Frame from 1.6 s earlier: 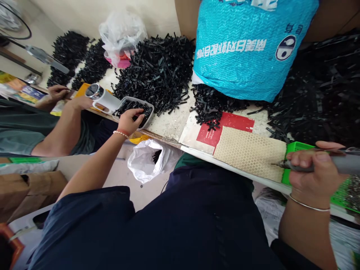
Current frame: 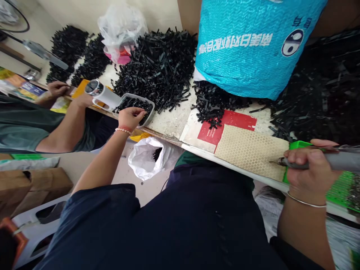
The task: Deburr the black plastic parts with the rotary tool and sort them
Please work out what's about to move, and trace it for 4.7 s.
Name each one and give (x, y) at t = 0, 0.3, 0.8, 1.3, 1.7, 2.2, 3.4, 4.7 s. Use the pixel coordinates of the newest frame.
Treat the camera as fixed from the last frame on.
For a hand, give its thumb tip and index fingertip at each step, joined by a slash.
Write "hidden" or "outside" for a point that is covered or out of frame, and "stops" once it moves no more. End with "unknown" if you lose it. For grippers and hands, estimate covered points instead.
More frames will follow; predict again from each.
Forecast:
gray electric rotary tool: (334, 160) (333, 160) (347, 165) outside stops
curved black plastic strip: hidden (143, 114) (141, 110) hidden hidden hidden (237, 144) (194, 133)
left hand: (145, 113)/(145, 112) (145, 113)/(145, 113) (149, 105)/(151, 103) (170, 107)/(170, 103) (165, 98)/(163, 95) (147, 90)/(150, 92) (247, 145)/(243, 143) (195, 129)/(192, 133)
right hand: (308, 151)/(313, 143) (309, 152)/(313, 144) (324, 155)/(336, 144) (318, 182)/outside (266, 126)/(267, 113) (260, 116)/(256, 115) (252, 148)/(247, 136) (219, 127)/(215, 123)

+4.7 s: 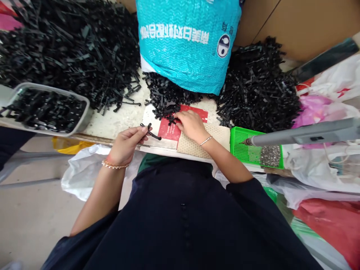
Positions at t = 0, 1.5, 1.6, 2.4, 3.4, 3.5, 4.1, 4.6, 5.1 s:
gray electric rotary tool: (312, 134) (312, 134) (312, 134) (312, 134) (312, 134) (312, 134) (312, 134) (314, 119) (340, 150)
curved black plastic strip: (151, 133) (200, 151) (200, 151) (196, 149) (193, 143) (193, 141) (194, 137) (228, 142) (227, 143)
small black plastic connector: (172, 119) (199, 137) (199, 137) (197, 135) (195, 133) (195, 133) (197, 137) (230, 142) (229, 145)
left hand: (150, 128)/(149, 132) (203, 148)/(198, 152) (203, 149)/(198, 153) (202, 146)/(194, 149) (199, 143)/(191, 145) (197, 141)/(188, 135) (201, 138)/(192, 140) (237, 142)/(226, 139) (234, 146)/(225, 142)
right hand: (178, 122)/(174, 119) (203, 136)/(198, 132) (203, 136)/(198, 132) (199, 136)/(198, 130) (197, 134)/(195, 129) (198, 134)/(195, 129) (201, 153)/(201, 144) (272, 125)/(278, 110) (294, 142)/(284, 135)

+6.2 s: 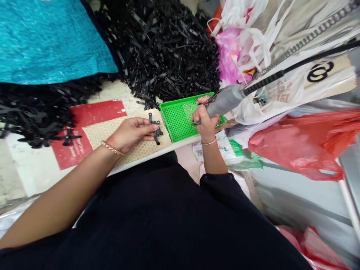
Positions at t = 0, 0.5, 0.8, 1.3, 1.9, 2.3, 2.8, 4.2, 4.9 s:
gray electric rotary tool: (222, 103) (241, 97) (191, 78) (181, 81) (183, 84) (181, 87) (167, 82) (220, 101) (196, 104)
right hand: (199, 104)/(198, 102) (215, 95)/(209, 91) (168, 75)/(164, 75) (161, 80)/(159, 80) (162, 84)/(161, 83) (158, 90)/(158, 87) (143, 93)/(147, 93) (200, 101)/(199, 98) (173, 102)/(170, 97)

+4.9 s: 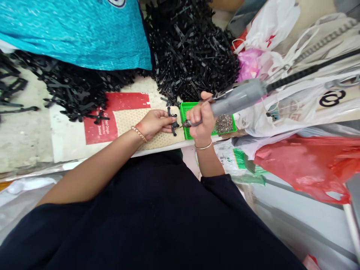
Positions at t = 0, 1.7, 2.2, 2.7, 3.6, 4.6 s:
gray electric rotary tool: (232, 102) (203, 101) (245, 106) (239, 105) stops
left hand: (181, 119)/(172, 120) (181, 120)/(172, 120) (178, 124)/(172, 120) stops
right hand: (207, 100)/(200, 96) (179, 110)/(175, 104) (227, 103)/(224, 97) (222, 103)/(220, 99) stops

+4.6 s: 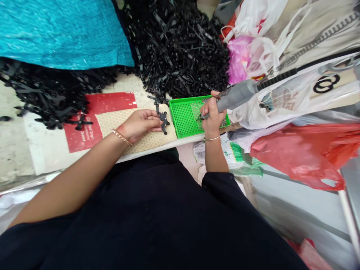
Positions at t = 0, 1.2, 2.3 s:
gray electric rotary tool: (231, 99) (202, 81) (202, 82)
right hand: (212, 97)/(210, 94) (176, 79)/(174, 77) (174, 82)/(171, 79)

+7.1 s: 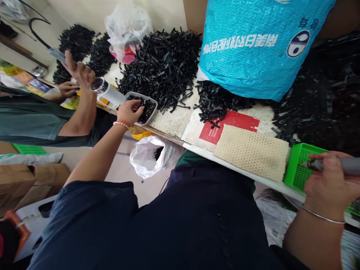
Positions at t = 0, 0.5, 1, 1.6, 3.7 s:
gray electric rotary tool: (346, 165) (346, 165) (346, 166) (344, 166) outside
black plastic strip: (138, 107) (141, 107) (145, 105) (145, 106) hidden
left hand: (143, 108)/(142, 103) (145, 110)/(142, 104) (147, 109)/(144, 103) (146, 109)/(145, 103) (188, 118)/(188, 111)
right hand: (324, 162)/outside (323, 165)/outside (324, 164)/outside (324, 163)/(338, 151) (342, 170)/outside

